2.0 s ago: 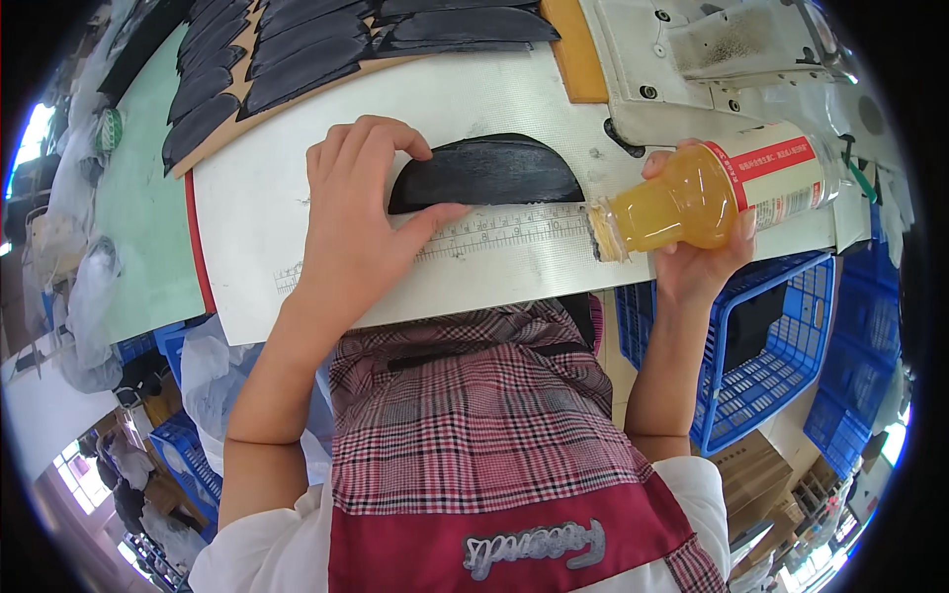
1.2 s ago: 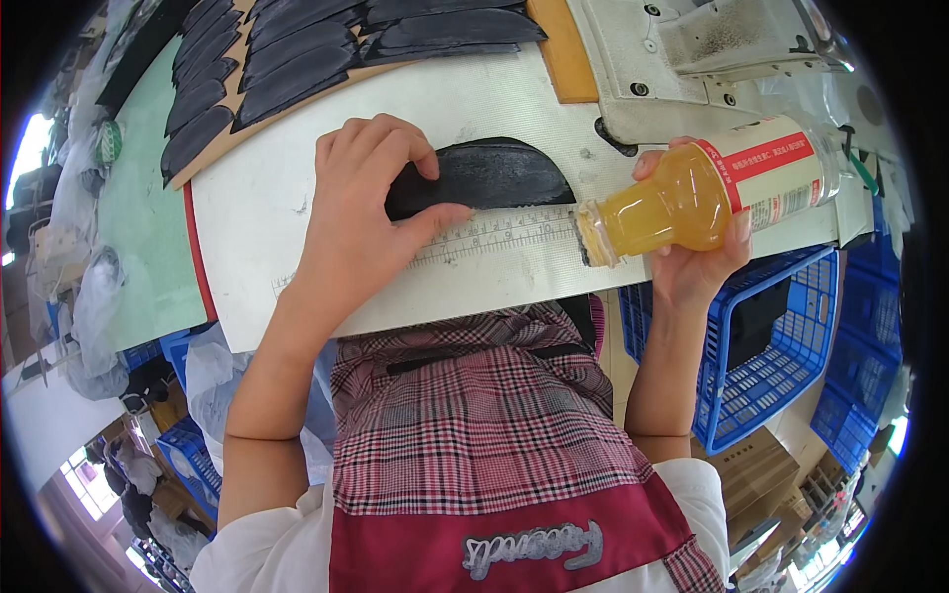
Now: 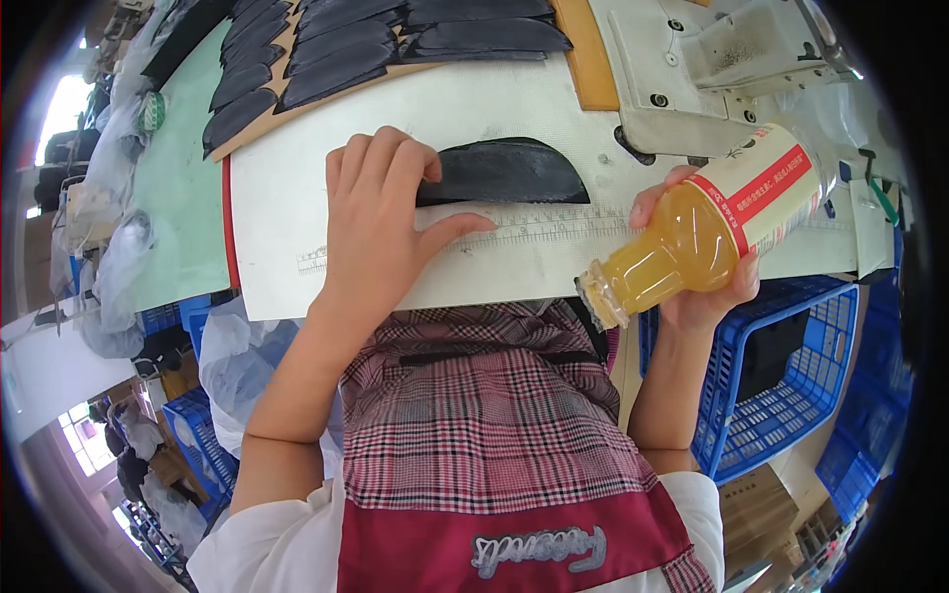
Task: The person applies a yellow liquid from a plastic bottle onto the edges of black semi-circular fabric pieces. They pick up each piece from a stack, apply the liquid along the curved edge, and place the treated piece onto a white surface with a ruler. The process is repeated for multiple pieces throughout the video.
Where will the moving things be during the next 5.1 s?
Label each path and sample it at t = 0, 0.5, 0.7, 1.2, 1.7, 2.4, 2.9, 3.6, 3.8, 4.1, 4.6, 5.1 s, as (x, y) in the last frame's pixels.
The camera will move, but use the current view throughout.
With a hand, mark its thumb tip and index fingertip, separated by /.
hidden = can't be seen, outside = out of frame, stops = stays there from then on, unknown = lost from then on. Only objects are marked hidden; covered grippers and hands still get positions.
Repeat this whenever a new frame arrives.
plastic bottle of yellow liquid: (712, 222) (710, 226) (689, 237) (618, 219) (609, 216) (606, 221) (596, 217) (458, 274) (441, 275) (443, 272) stops
black semi-circular fabric piece: (500, 173) (508, 173) (518, 171) (524, 165) (390, 217) (368, 276) (354, 264) (345, 254) (345, 251) (325, 262) (336, 256) (338, 250)
left hand: (478, 218)/(427, 181) (483, 206)/(450, 167) (495, 196)/(477, 165) (504, 180)/(492, 152) (387, 216)/(357, 191) (335, 263)/(322, 265) (330, 278)/(316, 277) (322, 265)/(307, 266) (324, 263)/(308, 264) (277, 243)/(274, 235) (289, 243)/(284, 237) (287, 236)/(286, 226)
right hand: (766, 270)/(684, 166) (759, 273)/(678, 171) (728, 274)/(634, 191) (595, 273)/(563, 197) (607, 268)/(556, 192) (617, 269)/(551, 204) (614, 265)/(553, 199) (466, 297)/(424, 277) (430, 296)/(420, 276) (427, 288)/(423, 270) (434, 290)/(423, 273) (433, 293)/(422, 269)

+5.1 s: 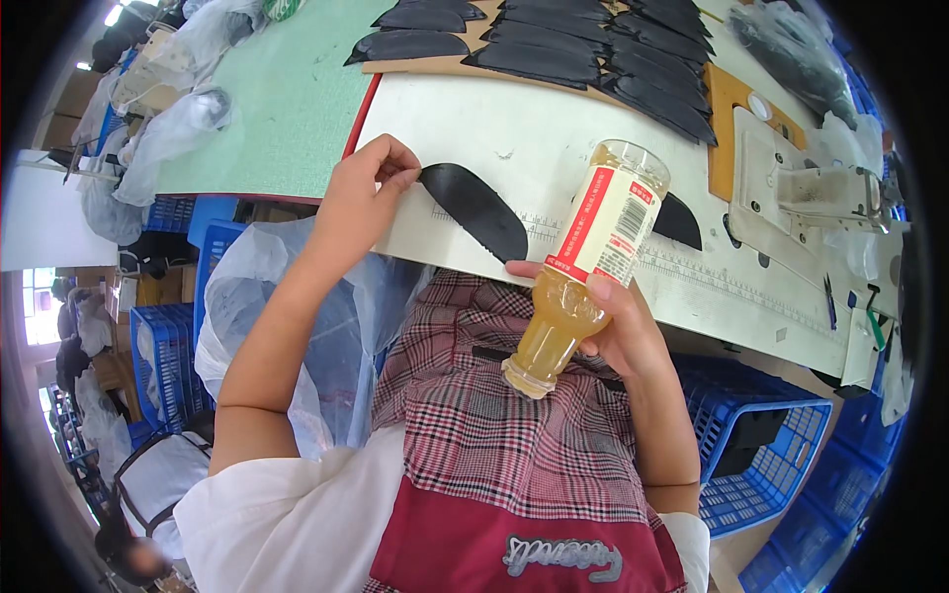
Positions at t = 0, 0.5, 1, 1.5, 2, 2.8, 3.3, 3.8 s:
plastic bottle of yellow liquid: (590, 264) (620, 260) (719, 183) (732, 173) (729, 168) (777, 203) (726, 157) (747, 204)
black semi-circular fabric piece: (476, 209) (458, 204) outside outside outside hidden hidden hidden
left hand: (408, 175)/(410, 166) (398, 162)/(407, 156) outside outside outside (564, 189)/(557, 183) (571, 203)/(567, 197) (572, 202)/(568, 199)
right hand: (590, 276)/(547, 258) (628, 267)/(574, 254) (746, 187)/(676, 172) (764, 177)/(697, 162) (763, 170)/(694, 159) (794, 201)/(752, 169) (635, 187)/(661, 160) (664, 231)/(701, 195)

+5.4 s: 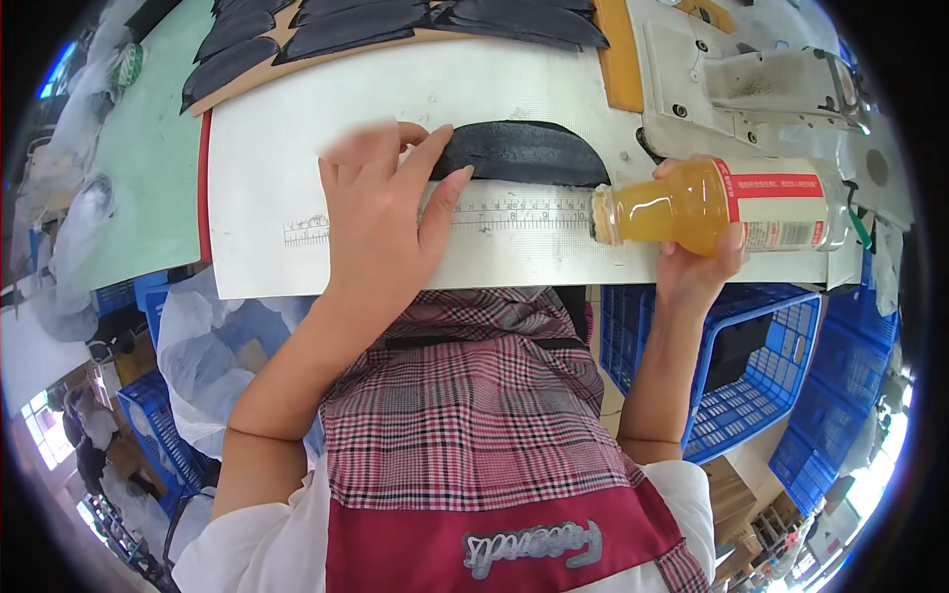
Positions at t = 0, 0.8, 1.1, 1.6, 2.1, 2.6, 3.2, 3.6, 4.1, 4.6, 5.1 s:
plastic bottle of yellow liquid: (722, 205) (724, 203) (718, 202) (709, 197) (709, 198) (708, 193) (719, 202) (731, 230) (751, 253) (697, 195) (669, 164)
black semi-circular fabric piece: (519, 154) (522, 150) (515, 150) (498, 148) (496, 148) (502, 142) (512, 142) (501, 136) (563, 123) (494, 219) outside
black semi-circular fabric piece: hidden hidden hidden hidden hidden hidden hidden hidden (503, 160) (537, 161) (500, 159)
left hand: (461, 176)/(445, 136) (439, 139)/(451, 142) (436, 143)/(445, 146) (402, 155)/(408, 138) (409, 155)/(406, 152) (423, 161)/(413, 158) (433, 160)/(422, 154) (412, 134)/(409, 133) (523, 79)/(514, 104) (438, 175)/(423, 193) (149, 5)/outside
right hand: (743, 228)/(696, 155) (757, 229)/(697, 152) (755, 226)/(697, 146) (742, 224)/(685, 144) (741, 220)/(680, 142) (735, 214)/(677, 137) (753, 226)/(687, 152) (763, 258)/(704, 180) (777, 286)/(726, 203) (744, 205)/(652, 160) (702, 197)/(618, 158)

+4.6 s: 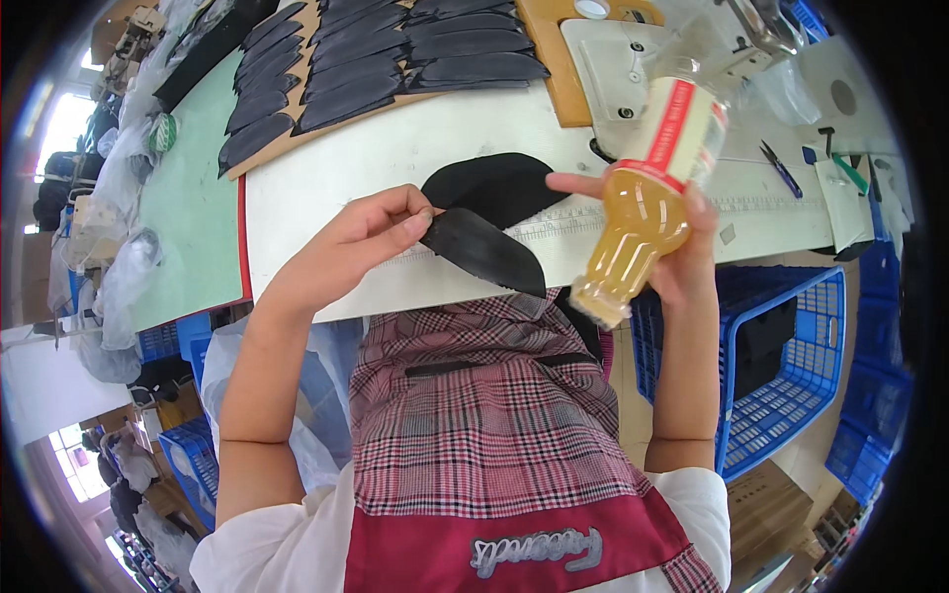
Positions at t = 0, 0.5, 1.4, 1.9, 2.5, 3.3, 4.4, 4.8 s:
plastic bottle of yellow liquid: (655, 193) (622, 172) (634, 186) (653, 191) (663, 209) (660, 204) (532, 83) (513, 102)
black semi-circular fabric piece: (485, 251) (228, 82) (279, 68) hidden hidden hidden hidden hidden
black semi-circular fabric piece: (497, 193) (469, 196) (488, 199) (500, 190) (482, 181) (482, 175) stops
left hand: (427, 217)/(420, 234) (184, 85)/(209, 82) (235, 81)/(239, 85) (482, 226)/(465, 202) (458, 171)/(450, 167) (450, 165)/(439, 155) (433, 191)/(427, 190) (435, 198)/(432, 193)
right hand: (698, 188)/(612, 172) (646, 190)/(585, 179) (663, 208)/(606, 188) (691, 210)/(597, 178) (696, 227)/(613, 182) (693, 227)/(609, 179) (475, 152)/(495, 103) (442, 189)/(460, 140)

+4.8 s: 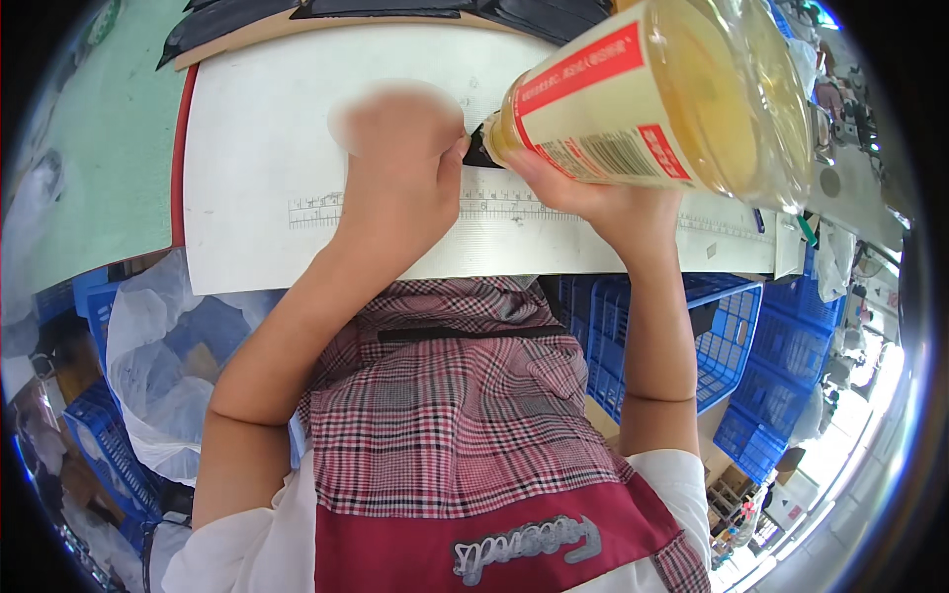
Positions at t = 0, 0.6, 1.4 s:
plastic bottle of yellow liquid: (645, 104) (763, 153) (755, 176)
right hand: (511, 156)/(551, 107) (703, 144)/(717, 126) (736, 174)/(731, 151)

